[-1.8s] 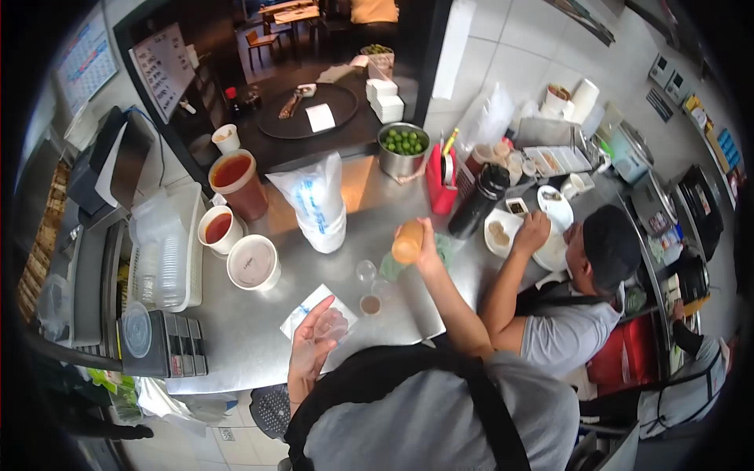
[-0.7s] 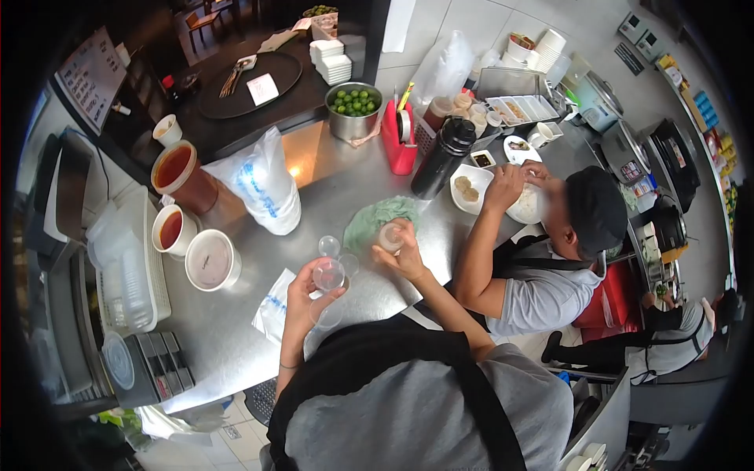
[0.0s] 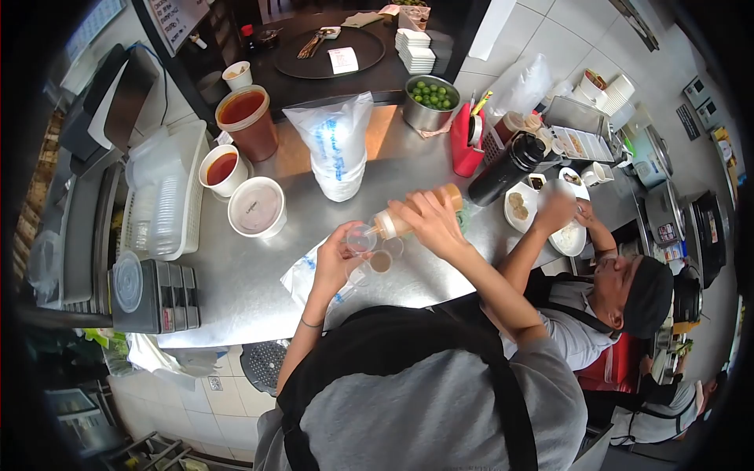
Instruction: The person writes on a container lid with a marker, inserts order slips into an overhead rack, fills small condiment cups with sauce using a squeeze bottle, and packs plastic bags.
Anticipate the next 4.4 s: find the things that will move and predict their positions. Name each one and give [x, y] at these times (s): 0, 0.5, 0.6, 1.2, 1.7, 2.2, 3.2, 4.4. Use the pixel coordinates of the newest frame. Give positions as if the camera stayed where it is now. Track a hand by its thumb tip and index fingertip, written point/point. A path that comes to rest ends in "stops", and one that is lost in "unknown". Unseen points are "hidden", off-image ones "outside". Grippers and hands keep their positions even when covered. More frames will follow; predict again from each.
squeeze bottle of orange sauce: [417, 211] [405, 190] [406, 190] [408, 187] [412, 191] [406, 198] [559, 103] hidden
clear condiment cup for orange sauce: [360, 239] [357, 238] [357, 238] [357, 235] [359, 235] [368, 216] [359, 195] [377, 223]
left hand: [370, 253]/[361, 222] [367, 252]/[357, 221] [367, 252]/[358, 222] [369, 250]/[359, 219] [372, 251]/[362, 219] [377, 237]/[371, 197] [373, 207]/[349, 177] [383, 241]/[339, 174]
right hand: [410, 219]/[395, 202] [395, 204]/[380, 196] [394, 203]/[379, 195] [397, 202]/[379, 194] [403, 200]/[388, 193] [406, 218]/[401, 185] [555, 96]/[573, 92] [441, 186]/[418, 157]

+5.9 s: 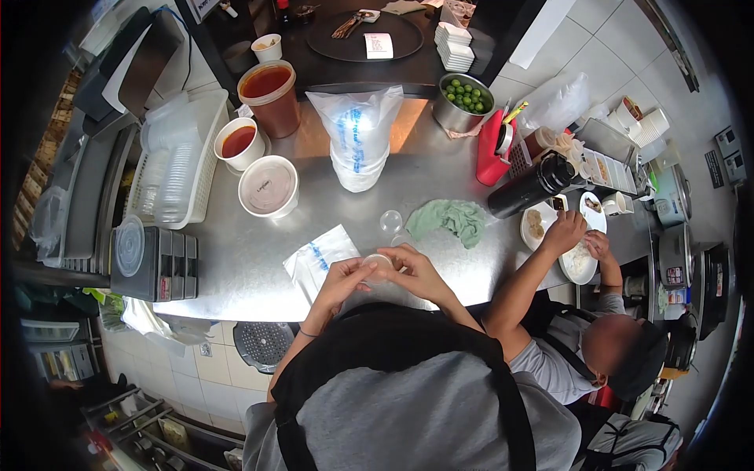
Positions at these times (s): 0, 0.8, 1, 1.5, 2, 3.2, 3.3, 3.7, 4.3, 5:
clear condiment cup for orange sauce: [377, 266] [380, 271] [381, 270] [387, 258] [393, 236] stops
clear plastic bag with blue print: [357, 130] [357, 130] [357, 130] [357, 130] [357, 130] [374, 29] [352, 43] [350, 274] [355, 279] [461, 260]
left hand: [372, 261]/[377, 262] [377, 264]/[375, 266] [378, 262]/[377, 262] [377, 251]/[381, 247] [376, 246]/[374, 227] [342, 230]/[345, 215] [319, 212]/[338, 196] [342, 226]/[318, 175] [326, 250]/[330, 249] [350, 99]/[347, 94]
right hand: [381, 273]/[380, 250] [380, 274]/[378, 263] [381, 271]/[380, 257] [394, 254]/[389, 241] [475, 95]/[486, 78] outside [367, 34]/[359, 12] [348, 268]/[333, 248] [385, 292]/[380, 289] [430, 225]/[427, 219]

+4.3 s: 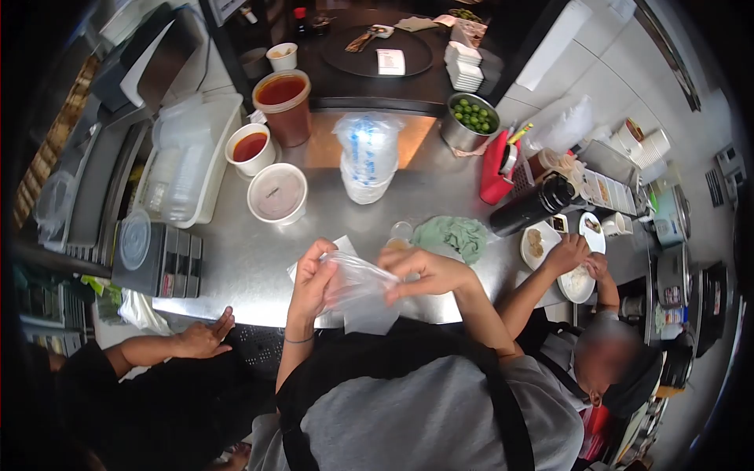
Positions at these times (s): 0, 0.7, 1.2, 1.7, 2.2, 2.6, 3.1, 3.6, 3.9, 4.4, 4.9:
clear plastic bag with blue print: [359, 288] [465, 276] [507, 219] [429, 185] [449, 168] [401, 159] [413, 107] [502, 148] [503, 167] [443, 179] [385, 104]
clear plastic bag with blue print: [369, 150] [371, 147] [368, 145] [368, 145] [367, 120] [254, 178] [338, 113] [482, 152] [484, 169] [430, 187] [359, 114]
clear plastic bag with blue print: hidden hidden hidden hidden hidden hidden hidden [368, 153] [368, 153] [368, 123] [453, 123]
left hand: [335, 257]/[338, 257] [365, 114]/[362, 109] [446, 204]/[448, 202] [445, 216]/[438, 213] [353, 45]/[349, 43] [344, 90]/[342, 92] [371, 44]/[372, 41] [372, 107]/[363, 102] [351, 109]/[344, 105] [371, 68]/[363, 64] [361, 45]/outside
right hand: [390, 300]/[385, 297] [435, 239]/[432, 233] [496, 157]/[500, 143] [407, 121]/[404, 104] [428, 111]/[421, 99] [381, 122]/[381, 114] [401, 25]/[405, 14] [513, 93]/[523, 95] [515, 120]/[518, 117] [418, 117]/[417, 99] [391, 38]/[386, 27]

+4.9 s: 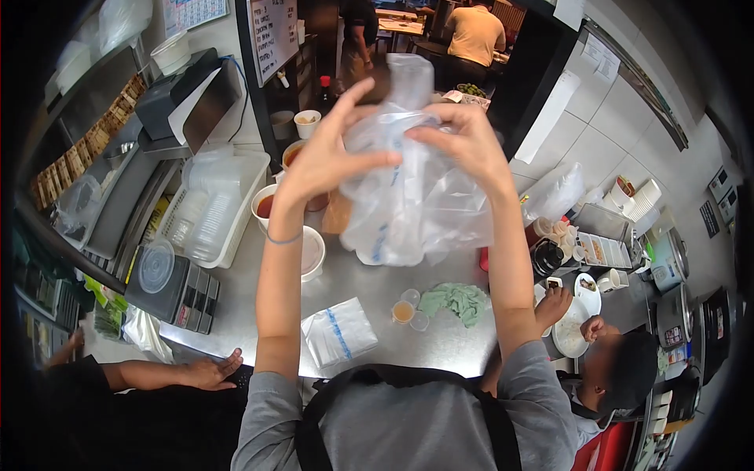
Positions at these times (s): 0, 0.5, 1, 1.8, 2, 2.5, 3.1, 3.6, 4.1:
clear plastic bag with blue print: [406, 194] [221, 345] [216, 371] [195, 369] [188, 358] [172, 371] [172, 371] hidden hidden
clear plastic bag with blue print: [389, 200] [221, 345] [217, 370] [196, 368] [188, 358] [172, 371] [172, 371] hidden hidden
clear plastic bag with blue print: [454, 206] [454, 242] [408, 237] [466, 152] [454, 234] [426, 243] [373, 160] [153, 367] [168, 396]
left hand: [390, 144]/[374, 87] [210, 351]/[209, 340] [208, 368]/[206, 356] [177, 358]/[175, 344] [193, 363]/[192, 346] [374, 280]/[343, 247] [386, 254]/[358, 224] [362, 273]/[332, 245] [358, 299]/[338, 270]
right hand: [411, 137]/[408, 127] [409, 203]/[408, 185] [400, 174]/[404, 172] [473, 102]/[466, 92] [420, 181]/[428, 177] [393, 173]/[405, 170] [369, 104]/[382, 119] [122, 324]/[119, 310] [136, 377]/[132, 366]

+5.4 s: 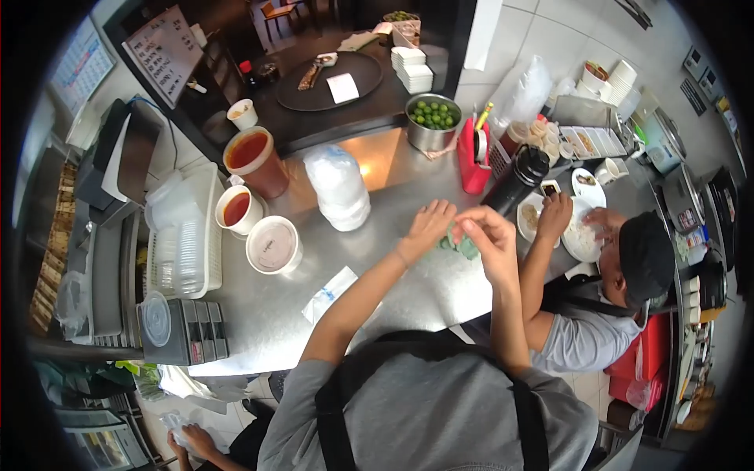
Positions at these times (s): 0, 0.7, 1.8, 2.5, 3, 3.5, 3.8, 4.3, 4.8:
condiment cup of brown sauce: hidden hidden hidden hidden hidden hidden hidden [401, 265] [382, 273]
clear plastic bag with blue print: [335, 180] [346, 183] [368, 293] [375, 310] [368, 289] [341, 280] [358, 274] [379, 268] [382, 269]
left hand: [447, 218]/[450, 212] [338, 145]/[337, 138] [324, 262]/[326, 258] [320, 286]/[333, 297] [362, 319]/[346, 299] [316, 274]/[317, 272] [332, 281]/[336, 262] [360, 279]/[360, 255] [381, 280]/[378, 254]
right hand: [461, 222]/[454, 219] [396, 248]/[393, 235] [370, 268]/[360, 264] [426, 316]/[395, 317] [392, 286]/[399, 284] [400, 278]/[396, 272] [397, 274]/[394, 274] [410, 269]/[400, 258] [388, 278]/[382, 264]

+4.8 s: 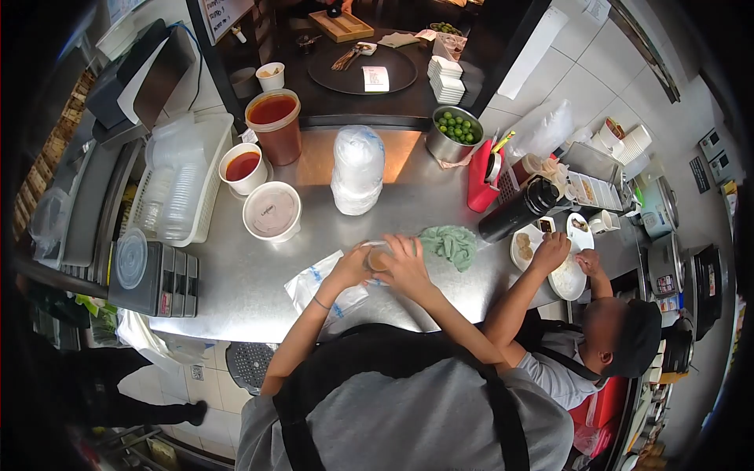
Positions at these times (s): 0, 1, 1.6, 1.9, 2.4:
clear plastic bag with blue print: [375, 261] [394, 252] [382, 250] [381, 254] [357, 247]
left hand: [374, 271]/[376, 245] [396, 274]/[388, 254] [392, 276]/[387, 254] [391, 273]/[384, 253] [389, 270]/[388, 246]
right hand: [383, 270]/[380, 255] [397, 230]/[395, 226] [370, 267]/[376, 258] [422, 234]/[418, 217] [370, 260]/[365, 244]

